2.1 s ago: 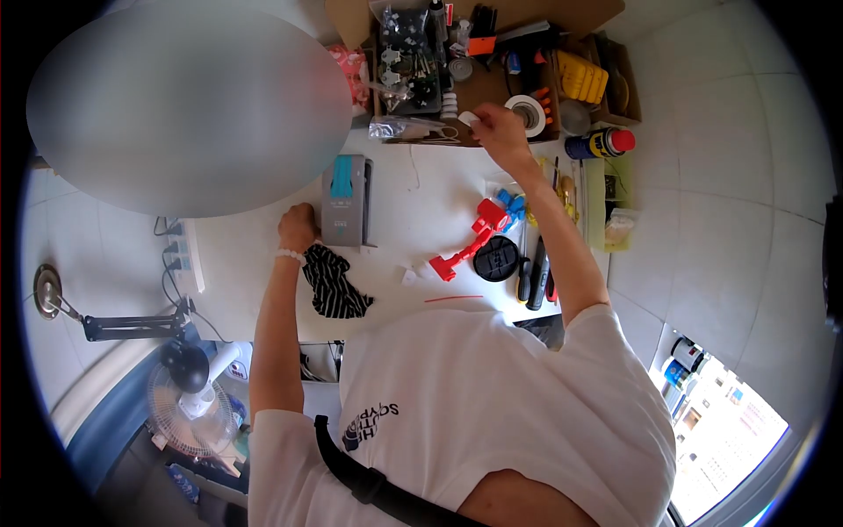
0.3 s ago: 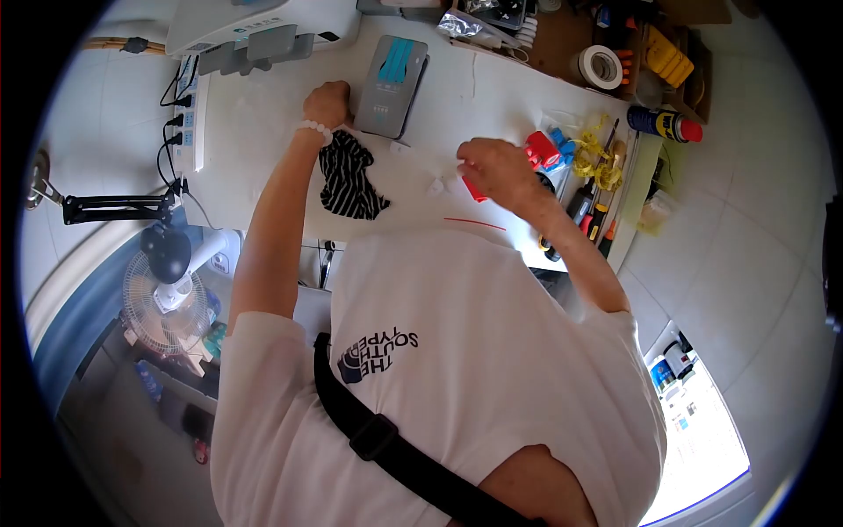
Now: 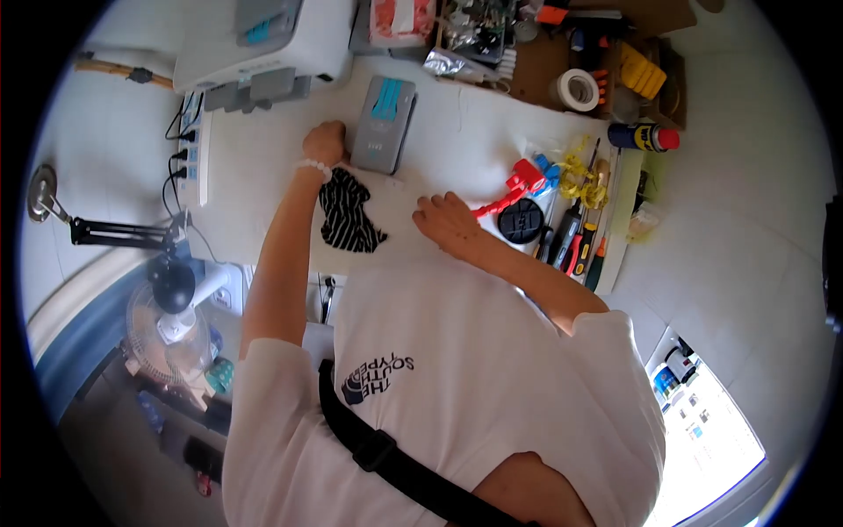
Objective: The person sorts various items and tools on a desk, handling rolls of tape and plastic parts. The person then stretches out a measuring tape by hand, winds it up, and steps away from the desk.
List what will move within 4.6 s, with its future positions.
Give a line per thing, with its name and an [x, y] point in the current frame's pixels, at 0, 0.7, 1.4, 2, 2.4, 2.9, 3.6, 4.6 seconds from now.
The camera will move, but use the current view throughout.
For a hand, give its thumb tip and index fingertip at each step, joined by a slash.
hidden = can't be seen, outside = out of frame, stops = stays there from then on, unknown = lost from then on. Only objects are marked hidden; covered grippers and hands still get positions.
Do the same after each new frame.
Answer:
small white tape roll: [420, 212] [464, 158] [519, 86] [513, 87] [508, 82] stops
small white tape roll: [447, 215] [447, 215] [447, 215] [447, 215] [447, 215] [447, 215] [442, 213] [444, 177]
right hand: [433, 224]/[430, 221] [475, 157]/[461, 154] [532, 89]/[526, 83] [525, 88]/[525, 83] [520, 85]/[517, 78] [520, 84]/[515, 76] [458, 212]/[452, 206] [446, 181]/[443, 171]

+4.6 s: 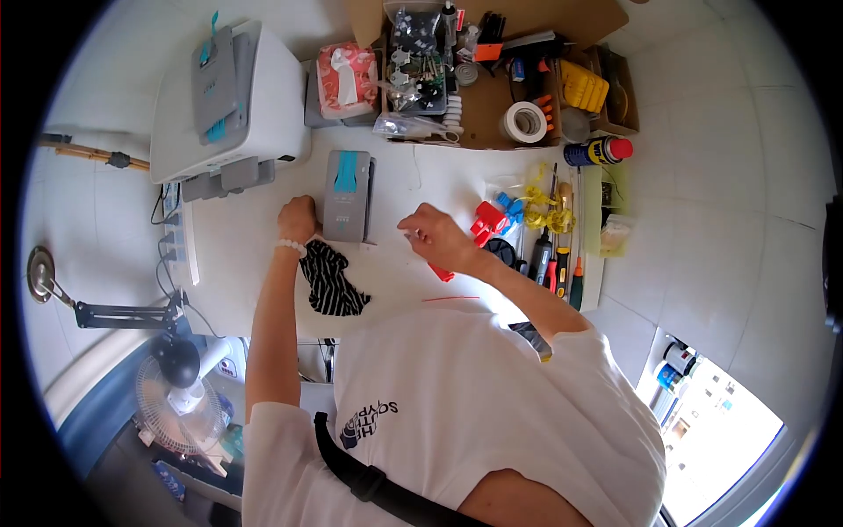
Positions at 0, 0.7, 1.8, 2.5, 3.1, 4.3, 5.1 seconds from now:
small white tape roll: [412, 235] [474, 122] [465, 135] [461, 133] [461, 132] hidden [459, 132]
right hand: [412, 240]/[407, 232] [482, 127]/[472, 113] [475, 134]/[470, 129] [471, 130]/[467, 123] [466, 132]/[468, 126] [447, 124]/[462, 116] [474, 128]/[473, 123]

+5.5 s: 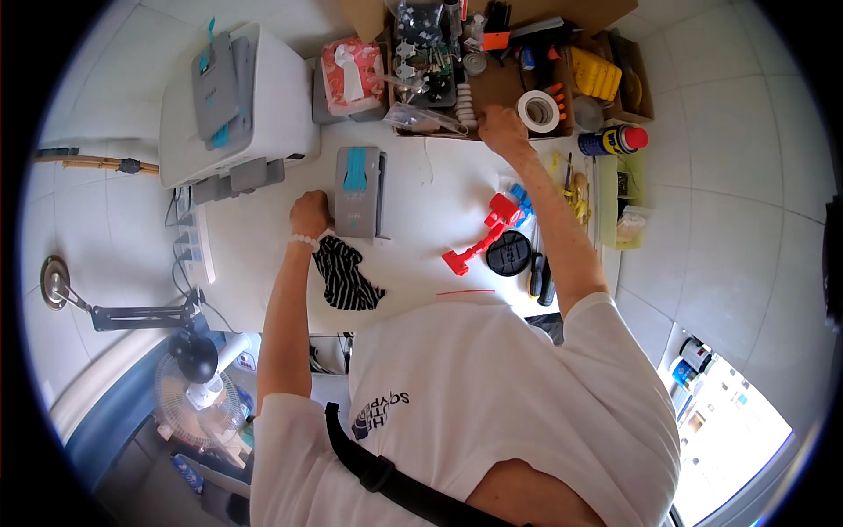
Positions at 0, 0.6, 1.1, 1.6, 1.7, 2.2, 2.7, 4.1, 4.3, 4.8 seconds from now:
small white tape roll: hidden [377, 245] [381, 243] [454, 182] [482, 146] [482, 126] [475, 129] stops
right hand: [484, 120]/[485, 116] [400, 257]/[403, 246] [385, 250]/[389, 235] [462, 193]/[465, 192] [487, 156]/[490, 155] [497, 124]/[491, 123] [489, 124]/[483, 123] [483, 128]/[479, 124] stops

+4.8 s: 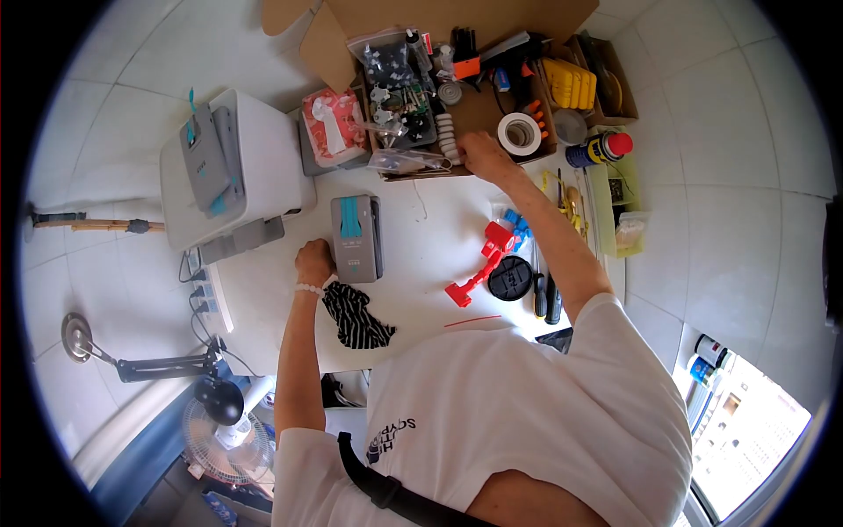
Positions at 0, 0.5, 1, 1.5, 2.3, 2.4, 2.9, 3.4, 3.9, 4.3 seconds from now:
right hand: [466, 155]/[462, 153] [469, 159]/[464, 152] [474, 161]/[468, 154] [480, 163]/[470, 156] [425, 178]/[426, 167] [420, 180]/[420, 175] [431, 204]/[428, 172] [445, 298]/[437, 291] [464, 314]/[459, 308] [492, 288]/[495, 285]

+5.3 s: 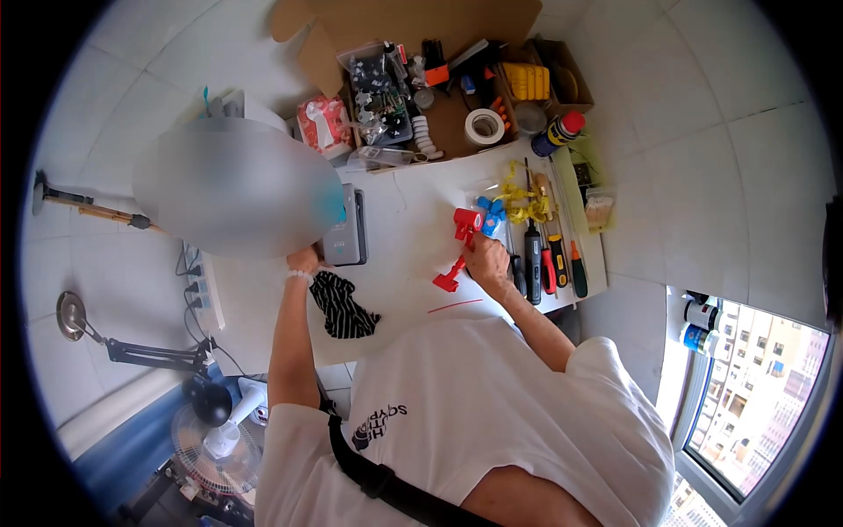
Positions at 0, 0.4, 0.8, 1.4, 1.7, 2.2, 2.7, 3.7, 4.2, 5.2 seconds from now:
red plastic drill shell: [464, 250] [465, 252] [463, 252] [461, 229] [463, 222] [496, 180] [499, 181] [506, 165] [490, 77] [460, 78]
left hand: [329, 266]/[313, 249] [328, 266]/[313, 249] [329, 266]/[313, 250] [328, 263]/[313, 249] [317, 255]/[312, 248] [316, 253]/[312, 249] [315, 252]/[311, 248] [314, 253]/[312, 250] [318, 256]/[312, 250] [320, 259]/[313, 251]
right hand: [466, 249]/[475, 246] [470, 246]/[476, 244] [467, 246]/[474, 245] [462, 225]/[469, 214] [465, 213]/[467, 211] [497, 170]/[500, 162] [498, 170]/[501, 165] [504, 153]/[509, 146] [484, 74]/[494, 75] [449, 81]/[464, 79]

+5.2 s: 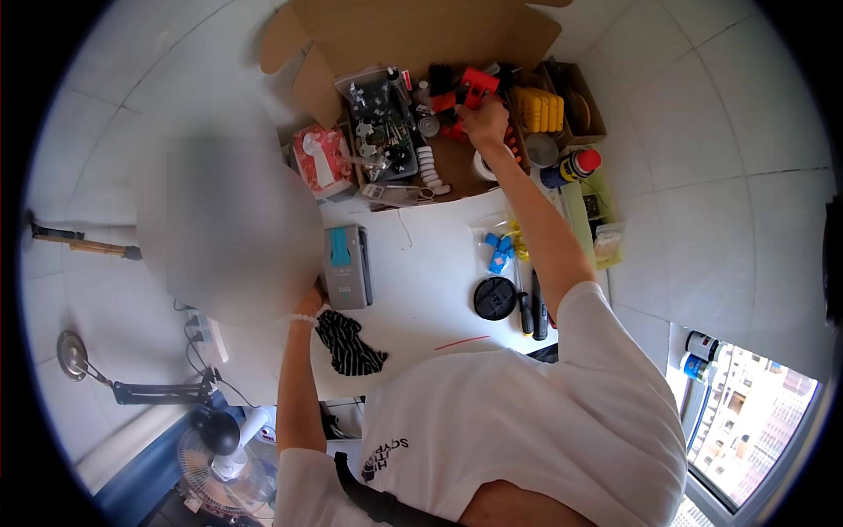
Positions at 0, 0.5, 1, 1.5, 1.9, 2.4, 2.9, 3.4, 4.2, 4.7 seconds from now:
red plastic drill shell: [469, 107] [471, 102] [468, 140] stops
clear bag of blue parts: [499, 252] [499, 252] [499, 252] [499, 252] [499, 252] [488, 253] [454, 264] [445, 261] [463, 270] [468, 284]
right hand: [457, 109]/[472, 107] [468, 101]/[476, 101] [515, 187]/[513, 183] [508, 313]/[509, 304] [504, 292]/[507, 281] [496, 272]/[493, 262] [478, 265]/[477, 251] [451, 266]/[455, 249] [469, 266]/[462, 258] [476, 276]/[469, 272]

